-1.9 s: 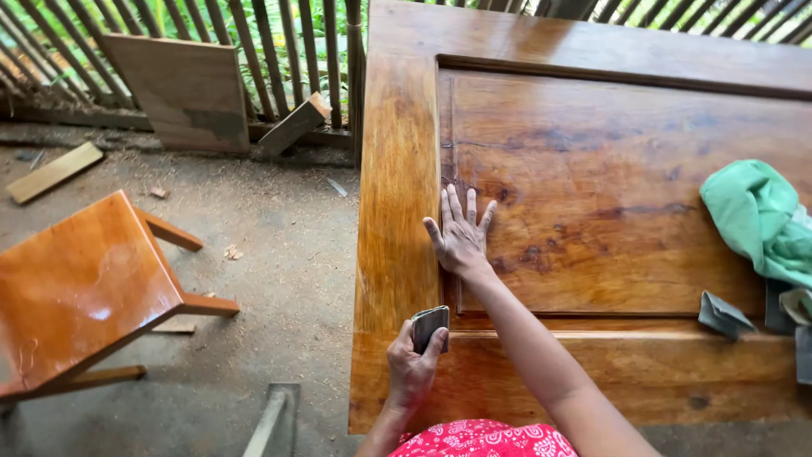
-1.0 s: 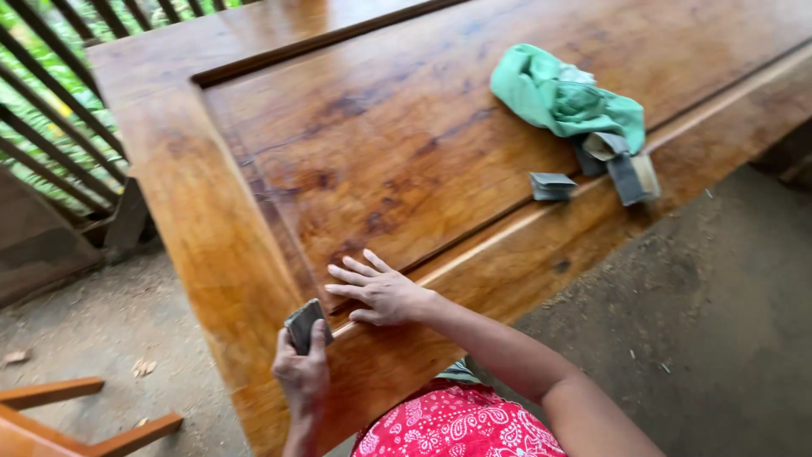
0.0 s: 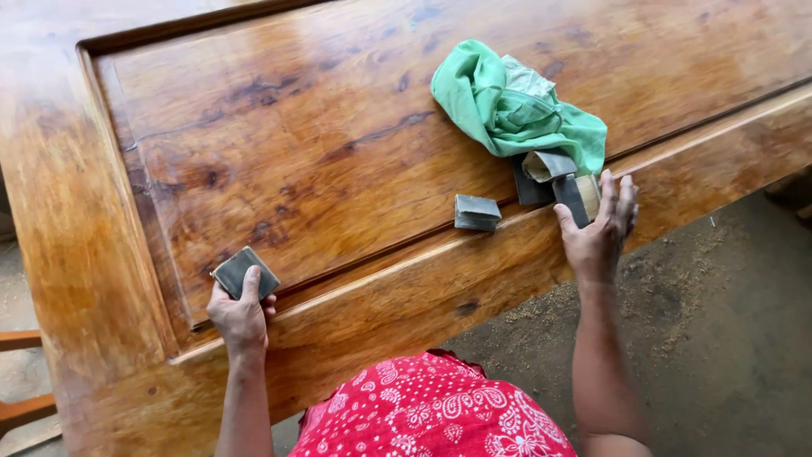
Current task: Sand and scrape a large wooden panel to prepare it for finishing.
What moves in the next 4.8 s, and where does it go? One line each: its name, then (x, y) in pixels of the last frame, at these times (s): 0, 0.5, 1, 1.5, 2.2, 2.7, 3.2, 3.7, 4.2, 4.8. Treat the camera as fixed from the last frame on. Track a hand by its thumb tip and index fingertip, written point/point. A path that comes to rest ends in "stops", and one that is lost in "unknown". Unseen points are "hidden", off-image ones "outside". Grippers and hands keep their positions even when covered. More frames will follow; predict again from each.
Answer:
folded dark sandpaper pad: (245, 274) (250, 274) (307, 212) stops
gray sandpaper with tan backing: (548, 165) (565, 132) (413, 192) (259, 255) (129, 301) (146, 284) (142, 261) (126, 251) (142, 262) (143, 273)
left hand: (251, 266)/(248, 277) (257, 269)/(254, 272) (328, 228)/(273, 203) (235, 279)/(225, 261) (45, 304)/(81, 293) (100, 268)/(120, 268) (125, 292)/(111, 260) (113, 269)/(101, 266) (100, 268)/(98, 260) (113, 276)/(115, 275)
right hand: (555, 209)/(606, 172) (589, 120)/(597, 104) (415, 179)/(402, 178) (281, 239)/(266, 226) (148, 306)/(155, 316) (136, 339)/(119, 309) (169, 279)/(171, 270) (171, 221)/(176, 216) (145, 248)/(145, 238) (157, 281)/(143, 279)

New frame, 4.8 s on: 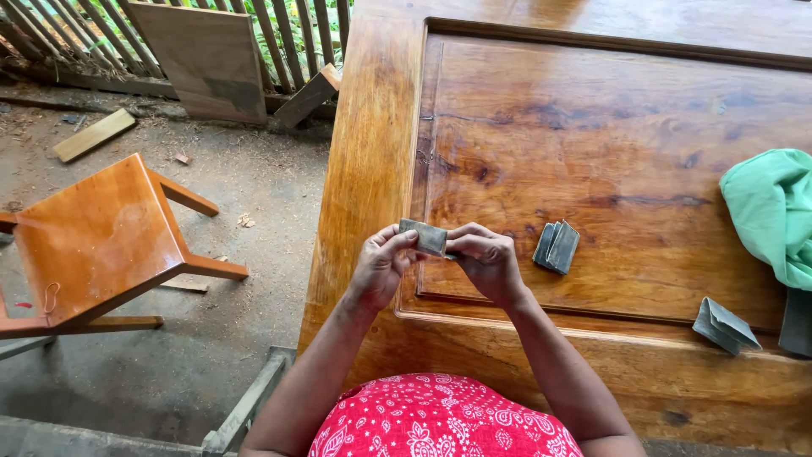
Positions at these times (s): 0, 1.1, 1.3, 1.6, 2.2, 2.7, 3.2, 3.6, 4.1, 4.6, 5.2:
gray sandpaper with tan backing: (424, 237) (422, 243) (414, 234) (411, 205) (419, 180) (419, 180) (417, 130) (428, 107) (428, 112) (429, 105) (428, 112)
left hand: (414, 233)/(413, 232) (432, 257)/(407, 211) (434, 248)/(393, 202) (426, 205)/(389, 181) (426, 181)/(393, 145) (435, 184)/(426, 172) (419, 142)/(423, 138) (431, 108)/(423, 111) (426, 115)/(418, 123) stops
right hand: (443, 254)/(441, 249) (424, 263)/(439, 247) (425, 252)/(438, 244) (421, 223)/(432, 217) (431, 193)/(441, 190) (431, 193)/(439, 186) (491, 184)/(496, 168) (488, 175)/(489, 163) (567, 114)/(567, 106) (592, 102)/(589, 96) (587, 103)/(583, 98)

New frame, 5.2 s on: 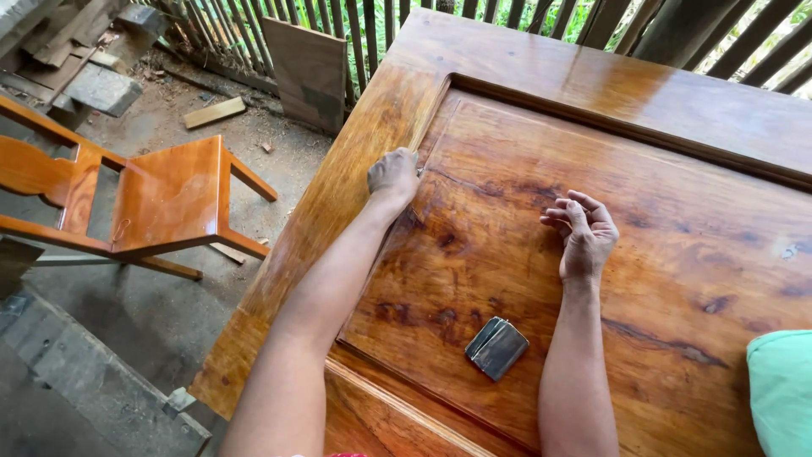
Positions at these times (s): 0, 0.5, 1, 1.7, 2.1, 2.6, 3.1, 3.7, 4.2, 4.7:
gray sandpaper with tan backing: (416, 166) (419, 152) (418, 145) (416, 141) (414, 142) (415, 134) (414, 141) (420, 131) (423, 135) (432, 133)
left hand: (412, 169)/(409, 172) (419, 161)/(412, 165) (419, 151)/(410, 158) (414, 151)/(410, 153) (410, 151)/(409, 155) (417, 149)/(413, 148) (413, 156)/(408, 151) (420, 147)/(415, 146) (419, 143)/(417, 145) (440, 126)/(427, 150)

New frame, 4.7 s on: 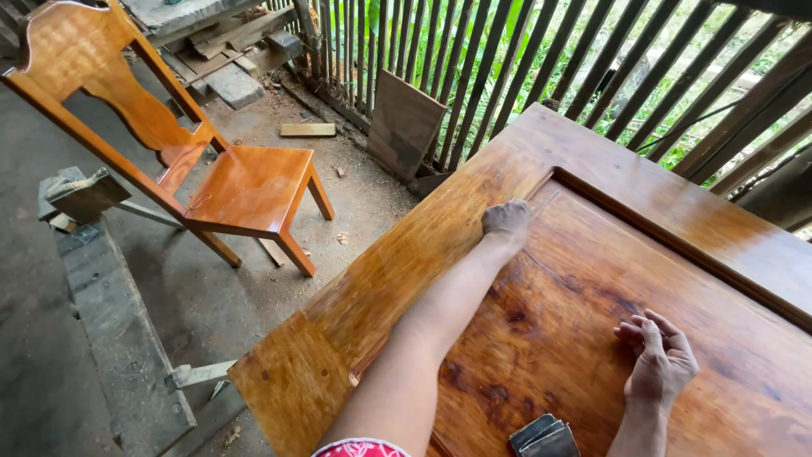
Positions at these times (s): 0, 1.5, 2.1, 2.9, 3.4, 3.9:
left hand: (539, 206)/(517, 222) (517, 208)/(515, 215) (530, 205)/(516, 212) (516, 220)/(510, 219) stops

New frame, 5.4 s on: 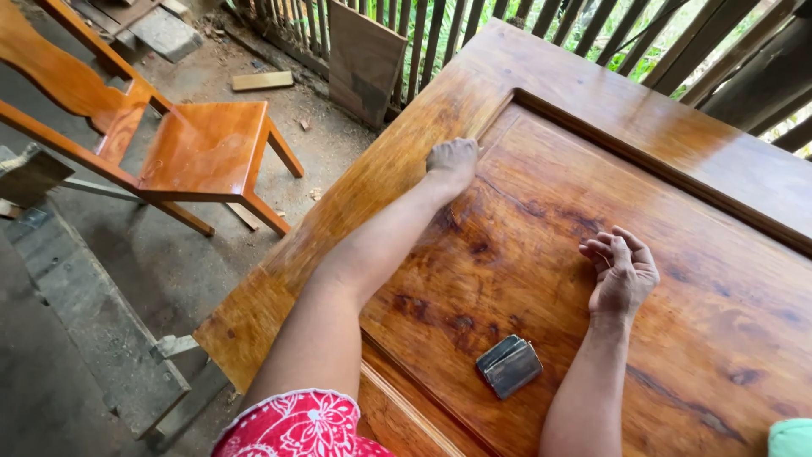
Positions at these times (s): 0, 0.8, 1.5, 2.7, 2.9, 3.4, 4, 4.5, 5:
left hand: (466, 152)/(468, 161) (488, 141)/(474, 153) (479, 149)/(478, 156) (496, 158)/(464, 174) (484, 154)/(474, 162) (470, 150)/(455, 153) (476, 148)/(459, 160) (469, 158)/(468, 165) (477, 151)/(473, 158)

